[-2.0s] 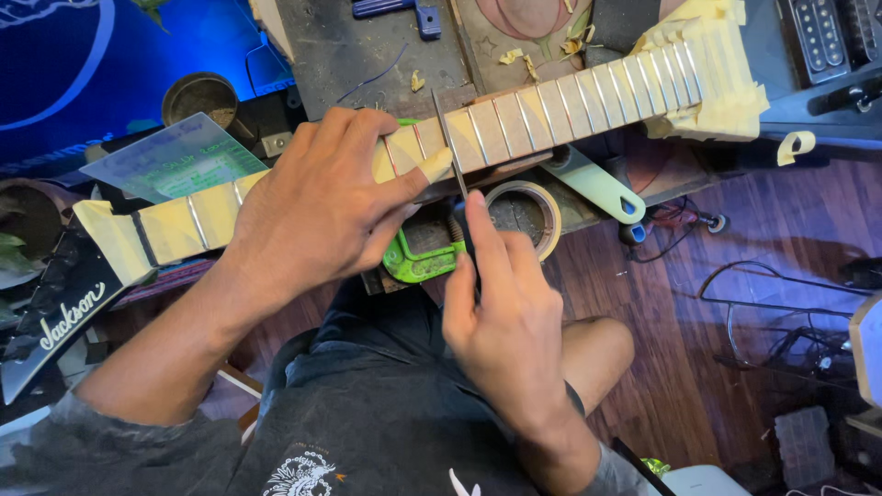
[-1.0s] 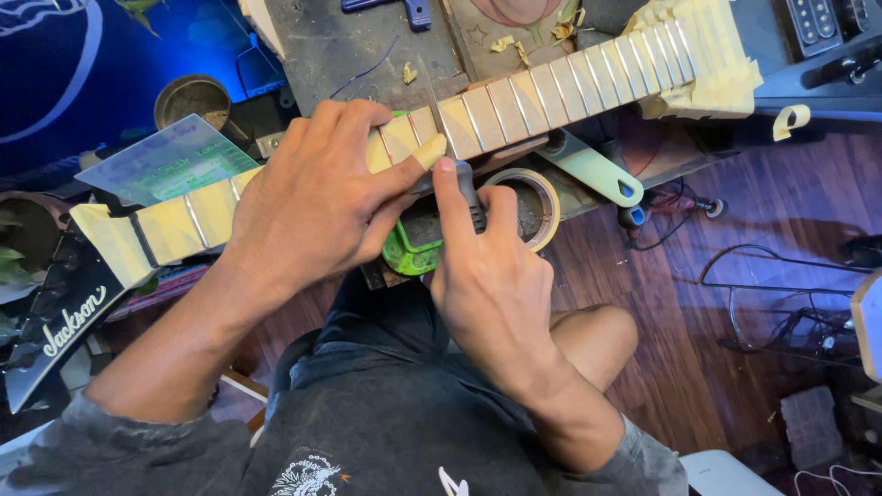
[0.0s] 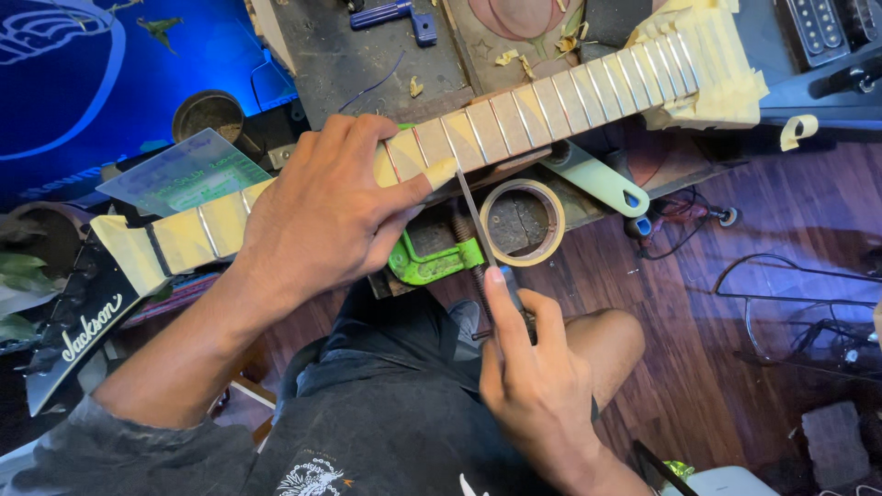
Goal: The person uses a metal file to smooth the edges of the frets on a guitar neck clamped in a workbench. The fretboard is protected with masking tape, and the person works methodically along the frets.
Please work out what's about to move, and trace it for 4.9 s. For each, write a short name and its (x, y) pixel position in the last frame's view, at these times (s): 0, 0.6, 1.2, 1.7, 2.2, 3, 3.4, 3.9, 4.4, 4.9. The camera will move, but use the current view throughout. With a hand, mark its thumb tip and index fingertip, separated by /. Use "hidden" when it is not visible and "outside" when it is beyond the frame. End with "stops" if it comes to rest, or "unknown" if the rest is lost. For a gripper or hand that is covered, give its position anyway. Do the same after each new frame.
metal file with black and blue handle: (492, 263) (460, 171) (522, 196) (488, 257) (499, 264) (492, 251) (490, 242) (482, 249) (484, 231) (468, 186)
right hand: (499, 336)/(494, 275) (465, 251)/(465, 178) (525, 255)/(539, 199) (501, 311)/(497, 266) (505, 313)/(509, 267) (501, 305)/(513, 252) (499, 298)/(510, 242) (492, 298)/(498, 251) (490, 280)/(500, 228) (475, 239)/(485, 179)

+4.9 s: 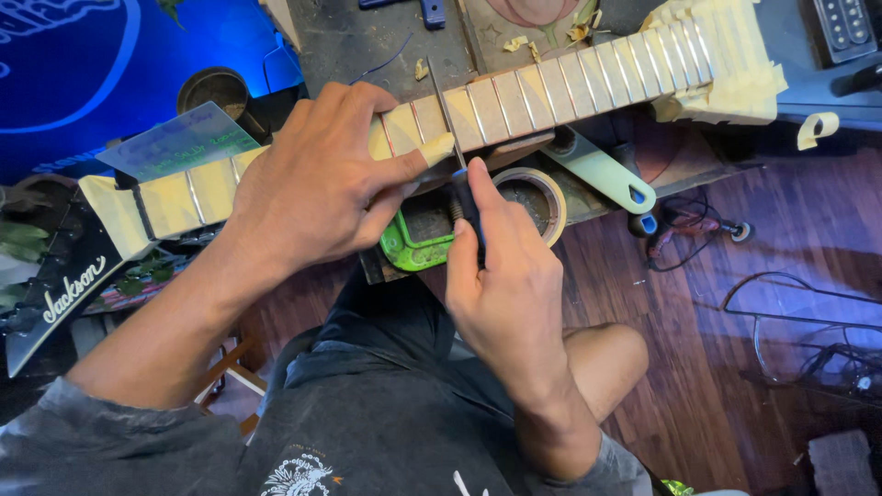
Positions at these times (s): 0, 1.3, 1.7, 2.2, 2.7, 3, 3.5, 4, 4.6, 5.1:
metal file with black and blue handle: (462, 168) (467, 177) (463, 163) (475, 199) (486, 233) (476, 178) (473, 186) (502, 211) (481, 251) (465, 178)
left hand: (407, 181)/(421, 166) (404, 185)/(424, 167) (406, 182)/(431, 163) (399, 184)/(418, 165) (396, 191)/(416, 163) (397, 190)/(422, 178) (403, 187)/(409, 175) (403, 185)/(404, 177) (397, 186)/(420, 168) (405, 185)/(423, 162)
right hand: (467, 225)/(479, 161) (476, 236)/(483, 175) (475, 219)/(478, 157) (489, 253)/(492, 195) (503, 285)/(504, 227) (493, 227)/(494, 174) (490, 233)/(491, 183) (513, 265)/(522, 211) (487, 309)/(483, 260) (464, 258)/(467, 186)

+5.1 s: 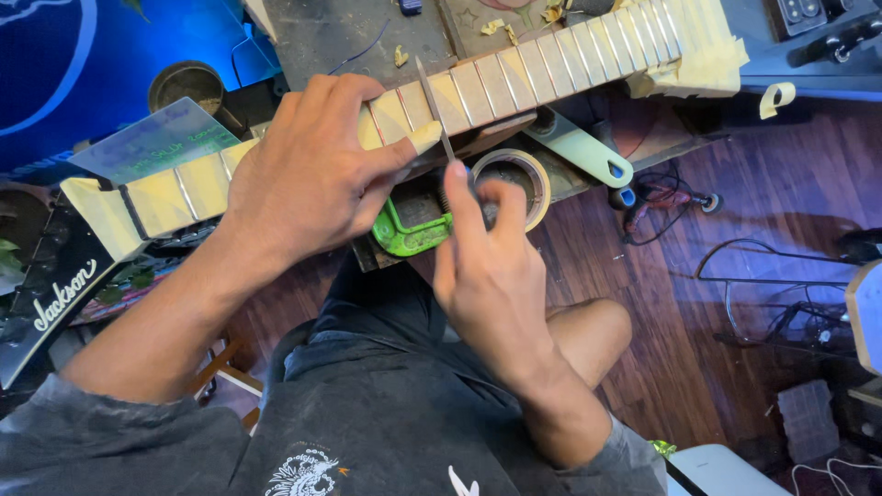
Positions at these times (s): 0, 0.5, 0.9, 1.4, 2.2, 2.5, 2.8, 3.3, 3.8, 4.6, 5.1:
metal file with black and blue handle: (452, 161) (445, 139) (447, 140) (481, 210) (452, 155) (476, 226) (464, 185) (477, 222) (486, 196) (456, 165) (467, 195)
left hand: (394, 171)/(410, 148) (393, 172)/(404, 150) (393, 170)/(404, 147) (377, 189)/(405, 140) (386, 183)/(417, 136) (383, 187)/(414, 145) stops
right hand: (455, 240)/(455, 168) (451, 223)/(450, 145) (457, 213)/(457, 140) (498, 258)/(502, 206) (468, 216)/(469, 160) (492, 276)/(493, 227) (479, 238)/(481, 184) (497, 277)/(498, 226) (512, 240)/(505, 193) (471, 215)/(470, 161) (485, 248)/(485, 194)

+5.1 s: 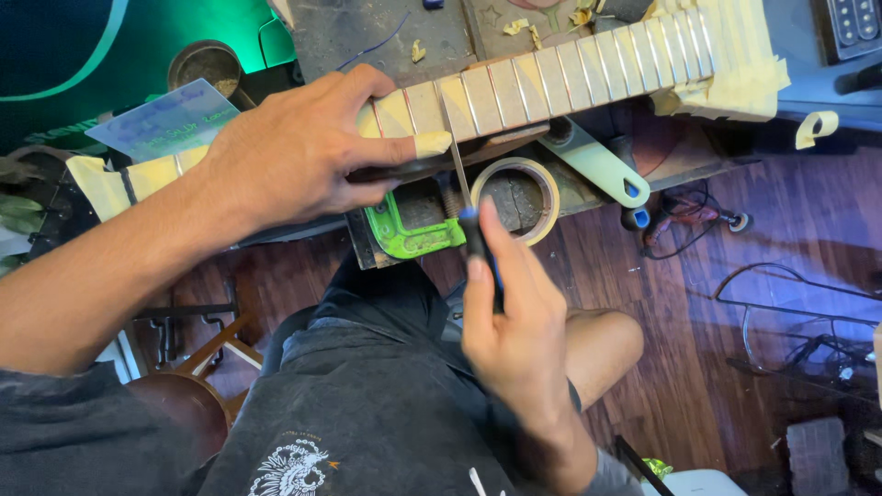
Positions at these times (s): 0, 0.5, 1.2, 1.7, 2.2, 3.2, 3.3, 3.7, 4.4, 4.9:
metal file with black and blue handle: (469, 207) (479, 221) (472, 184) (477, 232) (472, 209) (470, 205) (462, 172) (459, 169) (456, 147) (463, 168)
right hand: (482, 263)/(487, 207) (499, 275)/(502, 221) (493, 241)/(493, 186) (500, 283)/(498, 229) (488, 260)/(494, 207) (488, 253)/(491, 198) (482, 223)/(481, 164) (475, 225)/(478, 163) (474, 197)/(473, 139) (485, 220)/(483, 163)

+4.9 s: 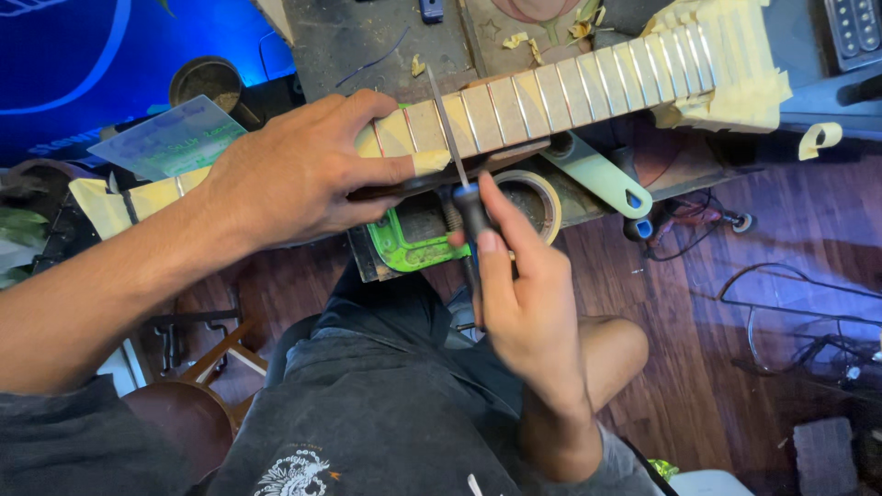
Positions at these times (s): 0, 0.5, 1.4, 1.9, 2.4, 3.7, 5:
metal file with black and blue handle: (464, 183) (486, 263) (486, 228) (482, 262) (472, 241) (476, 224) (483, 238)
right hand: (487, 235)/(484, 177) (511, 316)/(509, 261) (510, 276)/(507, 220) (488, 320)/(501, 260) (479, 291)/(483, 239) (497, 275)/(496, 215) (502, 292)/(502, 230)

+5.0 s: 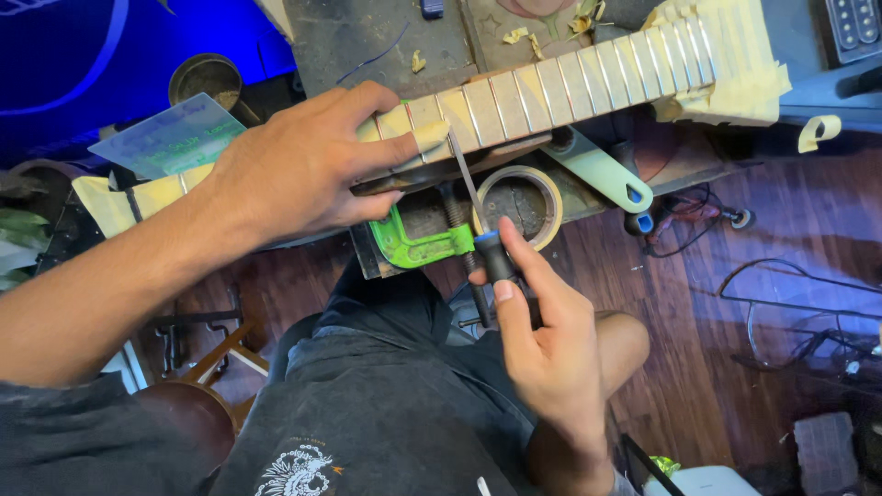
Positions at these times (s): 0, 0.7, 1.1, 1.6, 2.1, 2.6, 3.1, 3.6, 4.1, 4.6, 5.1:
metal file with black and blue handle: (485, 231) (466, 227) (474, 215) (464, 174) (462, 166) (474, 204) (486, 243) (481, 239) (478, 228) (474, 232) (475, 212)
left hand: (387, 202)/(409, 149) (396, 197)/(399, 156) (393, 204)/(415, 153) (396, 207)/(414, 151) (392, 210)/(409, 152) (393, 207)/(415, 147) (395, 214)/(426, 158) stops
right hand: (504, 284)/(503, 223) (467, 282)/(471, 228) (474, 273)/(477, 216) (465, 236)/(474, 170) (465, 250)/(464, 172) (479, 265)/(482, 205) (494, 294)/(505, 244) (488, 290)/(500, 242) (487, 281)/(498, 226) (481, 285)/(493, 228) (478, 263)/(490, 208)

